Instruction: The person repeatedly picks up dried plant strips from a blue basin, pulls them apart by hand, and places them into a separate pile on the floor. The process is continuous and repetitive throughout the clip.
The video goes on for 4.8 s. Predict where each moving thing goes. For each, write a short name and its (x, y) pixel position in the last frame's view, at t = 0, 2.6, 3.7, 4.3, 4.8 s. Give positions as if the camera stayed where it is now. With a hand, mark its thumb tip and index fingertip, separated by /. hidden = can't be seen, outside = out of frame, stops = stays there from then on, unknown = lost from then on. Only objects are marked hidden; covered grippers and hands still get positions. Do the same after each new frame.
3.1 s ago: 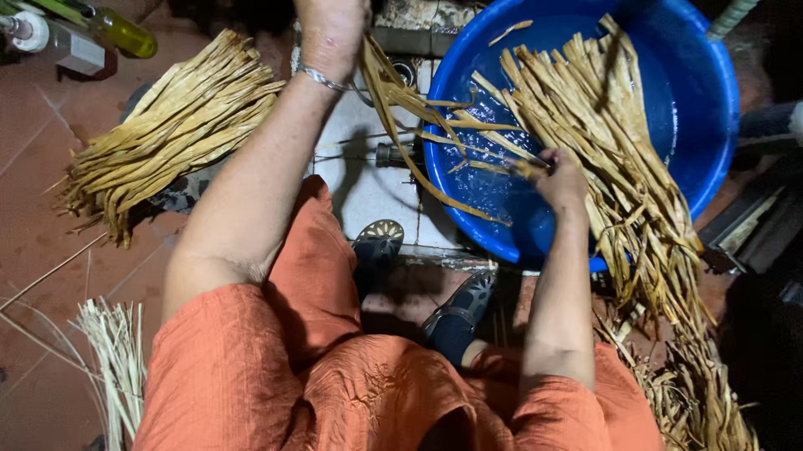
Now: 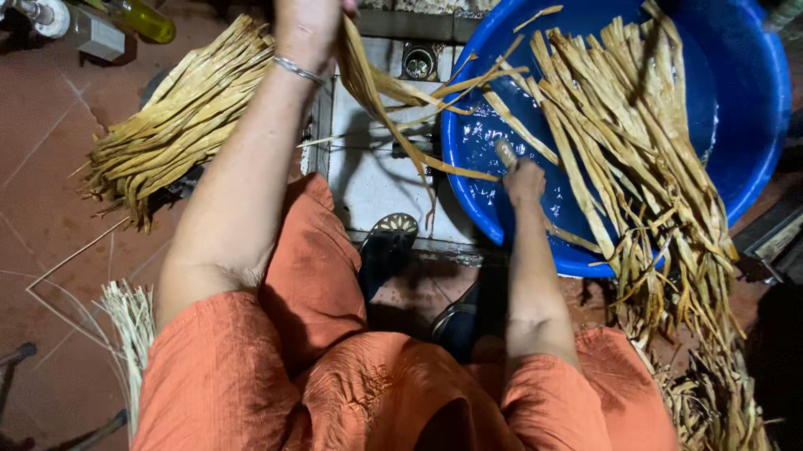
bundle of tan dried plant strips: (364, 78) hidden (443, 92) (439, 64) (487, 111)
single tan dried plant strip: hidden (543, 134) (508, 83) (586, 102) (598, 93)
right hand: (504, 150)/(511, 152) (512, 132)/(517, 111) (512, 99)/(502, 94) (598, 117)/(590, 131) (609, 111)/(613, 94)

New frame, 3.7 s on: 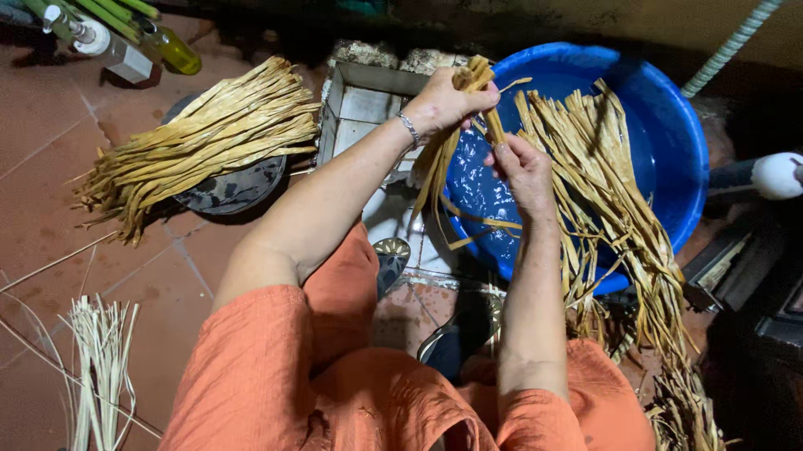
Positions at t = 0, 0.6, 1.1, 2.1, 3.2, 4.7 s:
bundle of tan dried plant strips: (445, 135) (444, 113) (479, 153) (488, 177) (483, 157) (485, 160)
single tan dried plant strip: (497, 133) (558, 149) (566, 144) (561, 150) (556, 143) (516, 120)
left hand: (495, 95)/(488, 95) (513, 135)/(535, 129) (518, 142)/(534, 136) (554, 153)/(539, 150) (544, 119)/(542, 108) (530, 65)/(531, 83)
right hand: (500, 145)/(491, 141) (567, 160)/(562, 171) (576, 155)/(578, 143) (571, 152)/(569, 146) (566, 150)/(554, 152) (521, 117)/(511, 130)

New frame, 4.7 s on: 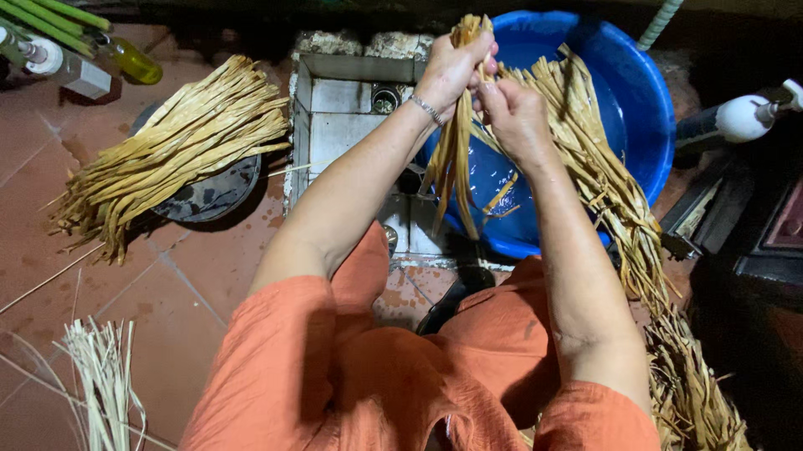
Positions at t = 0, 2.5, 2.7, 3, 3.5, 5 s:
bundle of tan dried plant strips: (457, 132) hidden (365, 91) (375, 91) (400, 121) (399, 124)
single tan dried plant strip: hidden hidden hidden (500, 210) (500, 104) (407, 106)
right hand: (486, 84)/(479, 98) (511, 205)/(525, 195) (478, 164)/(480, 147) (463, 171)/(467, 164) (503, 118)/(497, 116) (405, 94)/(416, 105)

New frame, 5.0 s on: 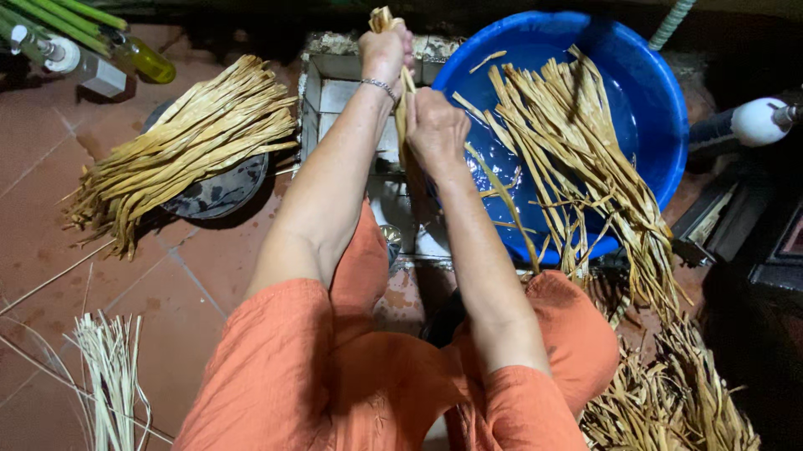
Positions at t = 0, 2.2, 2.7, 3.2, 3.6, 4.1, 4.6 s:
bundle of tan dried plant strips: (404, 125) hidden (403, 78) (478, 98) (450, 177) (485, 196) (470, 145)
right hand: (410, 95)/(421, 105) (472, 188)/(505, 129) (422, 145)/(426, 125) (540, 160)/(541, 146) (484, 216)/(494, 207) (505, 234)/(512, 223) (486, 198)/(511, 179)

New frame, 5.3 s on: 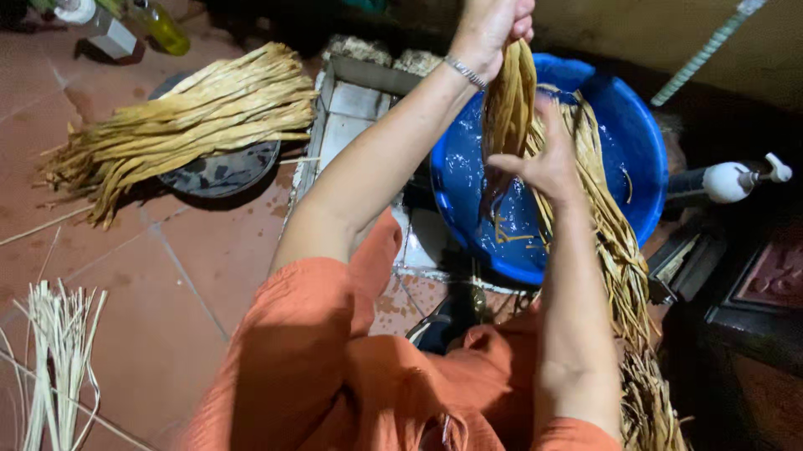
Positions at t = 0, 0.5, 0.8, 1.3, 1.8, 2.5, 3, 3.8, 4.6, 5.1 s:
bundle of tan dried plant strips: (508, 113) (513, 116) (539, 104) (523, 97) (524, 100) (513, 89) (503, 78) (487, 72) (441, 75) (244, 72)
broad pale dried plant strip: hidden hidden hidden hidden hidden hidden (518, 100) (540, 102) (567, 86) (545, 94)
left hand: outside/(519, 2) outside/(533, 12) (548, 34)/(545, 53) (539, 41)/(536, 62) (543, 32)/(529, 72) (537, 39)/(540, 38) (532, 42)/(525, 55) (527, 53)/(513, 52) (466, 8)/(451, 3) unknown
right hand: (492, 159)/(538, 89) (483, 144)/(505, 102) (516, 126)/(526, 101) (509, 121)/(529, 111) (507, 115)/(524, 120) (495, 136)/(532, 102) (533, 110)/(533, 109) (544, 109)/(557, 94) (585, 106)/(586, 107) (562, 112)/(559, 108)

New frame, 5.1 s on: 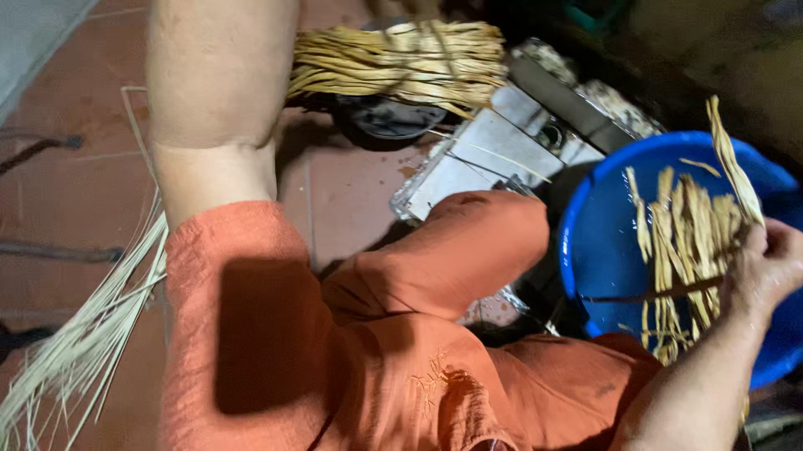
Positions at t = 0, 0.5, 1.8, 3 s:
bundle of tan dried plant strips: (498, 54) outside (394, 70) (394, 70)
broad pale dried plant strip: (748, 200) (741, 236) (743, 234) (721, 245)
right hand: (757, 228)/(755, 222) (753, 264)/(752, 264) (739, 259)/(741, 240) (738, 255)/(720, 261)

